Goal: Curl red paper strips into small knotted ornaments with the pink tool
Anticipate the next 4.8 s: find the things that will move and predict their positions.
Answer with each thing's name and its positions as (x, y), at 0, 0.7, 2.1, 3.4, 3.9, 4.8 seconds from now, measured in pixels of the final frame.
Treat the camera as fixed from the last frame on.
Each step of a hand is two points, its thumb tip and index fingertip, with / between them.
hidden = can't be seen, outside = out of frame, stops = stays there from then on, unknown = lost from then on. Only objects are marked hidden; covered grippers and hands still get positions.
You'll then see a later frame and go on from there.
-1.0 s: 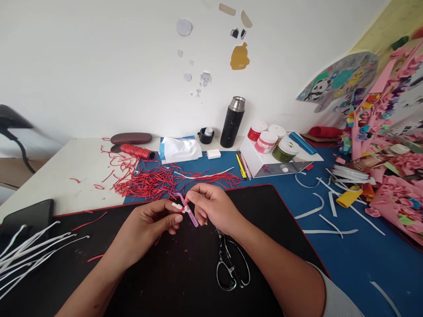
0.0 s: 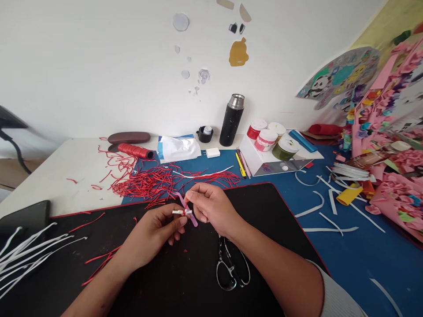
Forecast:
pink curved tweezers: (190, 212) (189, 214) (192, 218) (179, 199) (189, 218) (188, 212)
red and white knotted ornament: (183, 212) (170, 205) (175, 203) (175, 203) (173, 204) (172, 201)
left hand: (195, 219)/(187, 225) (187, 206)/(179, 226) (181, 210)/(174, 202) (183, 210)/(172, 206) (179, 206)/(169, 202) (176, 204)/(172, 195)
right hand: (184, 191)/(189, 201) (178, 198)/(180, 200) (178, 203)/(180, 208) (177, 204)/(180, 207) (178, 200)/(179, 203) (181, 193)/(184, 205)

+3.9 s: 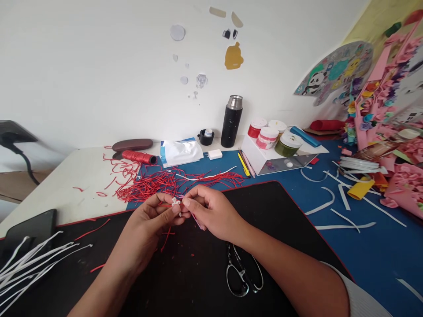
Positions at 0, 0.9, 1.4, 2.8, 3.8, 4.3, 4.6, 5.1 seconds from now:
pink curved tweezers: (195, 218) (193, 213) (194, 213) (195, 215) (186, 211) (181, 214) (180, 214) (180, 201)
red and white knotted ornament: (177, 204) (176, 201) (180, 201) (180, 202) (169, 194) (158, 192) stops
left hand: (183, 206)/(174, 203) (181, 204)/(176, 196) (183, 204)/(179, 200) (184, 206)/(177, 198) (173, 196)/(169, 192) (164, 193)/(159, 190) (165, 194)/(160, 190) (168, 195)/(162, 191)
right hand: (182, 200)/(184, 204) (185, 193)/(188, 205) (181, 194)/(187, 203) (183, 198)/(183, 204) (189, 214)/(192, 212) (185, 222)/(185, 218) (179, 208)/(184, 223) (180, 201)/(174, 201)

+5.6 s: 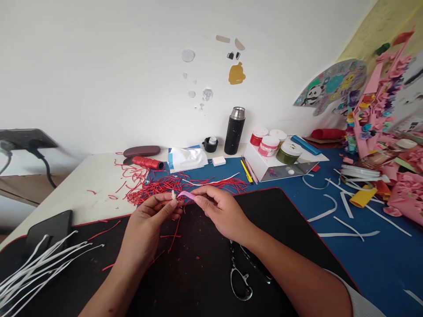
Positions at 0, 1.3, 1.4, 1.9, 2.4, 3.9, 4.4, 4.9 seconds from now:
left hand: (182, 199)/(175, 197) (185, 201)/(180, 199) (186, 201)/(180, 199) (186, 201)/(180, 197) (186, 201)/(182, 198) (188, 203)/(182, 201) (187, 203)/(183, 200) (187, 205)/(182, 204)
right hand: (192, 197)/(187, 196) (193, 202)/(186, 201) (194, 201)/(187, 200) (194, 204)/(188, 200) (193, 204)/(188, 200) (196, 204)/(189, 201) stops

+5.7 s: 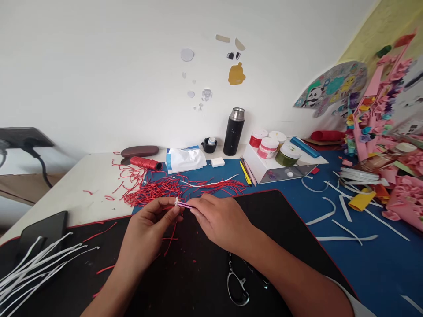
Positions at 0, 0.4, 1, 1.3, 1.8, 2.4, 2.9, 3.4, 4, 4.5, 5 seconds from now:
pink curved tweezers: (188, 206) (189, 209) (194, 233) (187, 204) (188, 203) (188, 205) (188, 206) (190, 206) (188, 209) (188, 208) (191, 211)
right hand: (191, 209)/(188, 206) (190, 213)/(184, 213) (184, 215)/(183, 227) (186, 212)/(185, 218) (191, 207)/(186, 214) (192, 208)/(186, 215) (193, 210)/(189, 210) (195, 211)/(192, 208) (190, 214)/(188, 228) (189, 215)/(190, 227) (192, 214)/(192, 217)

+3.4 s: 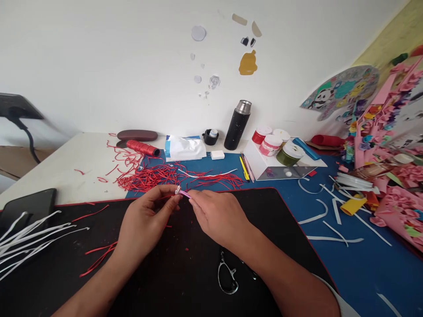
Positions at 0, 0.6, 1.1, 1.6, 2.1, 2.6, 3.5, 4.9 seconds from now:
pink curved tweezers: (186, 195) (185, 198) (185, 197) (188, 200) (187, 201) (188, 196) (200, 193) (199, 187)
red and white knotted ornament: (178, 191) (178, 190) (176, 189) (177, 191) (180, 198) (176, 190) (188, 202) (184, 205)
left hand: (182, 195)/(179, 192) (184, 194)/(181, 190) (184, 193)/(179, 189) (185, 194)/(180, 191) (186, 203)/(183, 199) (183, 195)/(178, 191) (194, 205)/(186, 202) (188, 207)/(186, 199)
right hand: (191, 201)/(189, 198) (186, 203)/(184, 217) (186, 204)/(185, 216) (189, 204)/(187, 207) (199, 202)/(189, 203) (193, 198)/(187, 200) (188, 195)/(194, 204) (187, 189)/(189, 198)

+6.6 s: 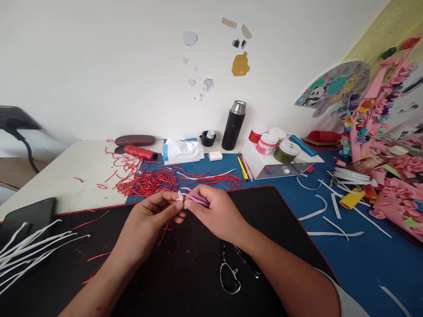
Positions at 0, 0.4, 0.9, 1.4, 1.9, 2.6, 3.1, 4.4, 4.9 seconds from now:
pink curved tweezers: (196, 198) (196, 198) (200, 191) (195, 184) (187, 193) (185, 197) stops
red and white knotted ornament: (180, 198) (179, 198) (171, 193) (169, 193) (171, 195) stops
left hand: (189, 202)/(182, 201) (187, 203)/(181, 201) (177, 192)/(173, 195) (175, 191)/(173, 195) (177, 194)/(175, 194) (179, 197)/(177, 194) stops
right hand: (185, 201)/(192, 207) (183, 202)/(188, 207) (189, 192)/(185, 194) (191, 189)/(184, 184) (187, 197)/(178, 200) (188, 200)/(179, 201) stops

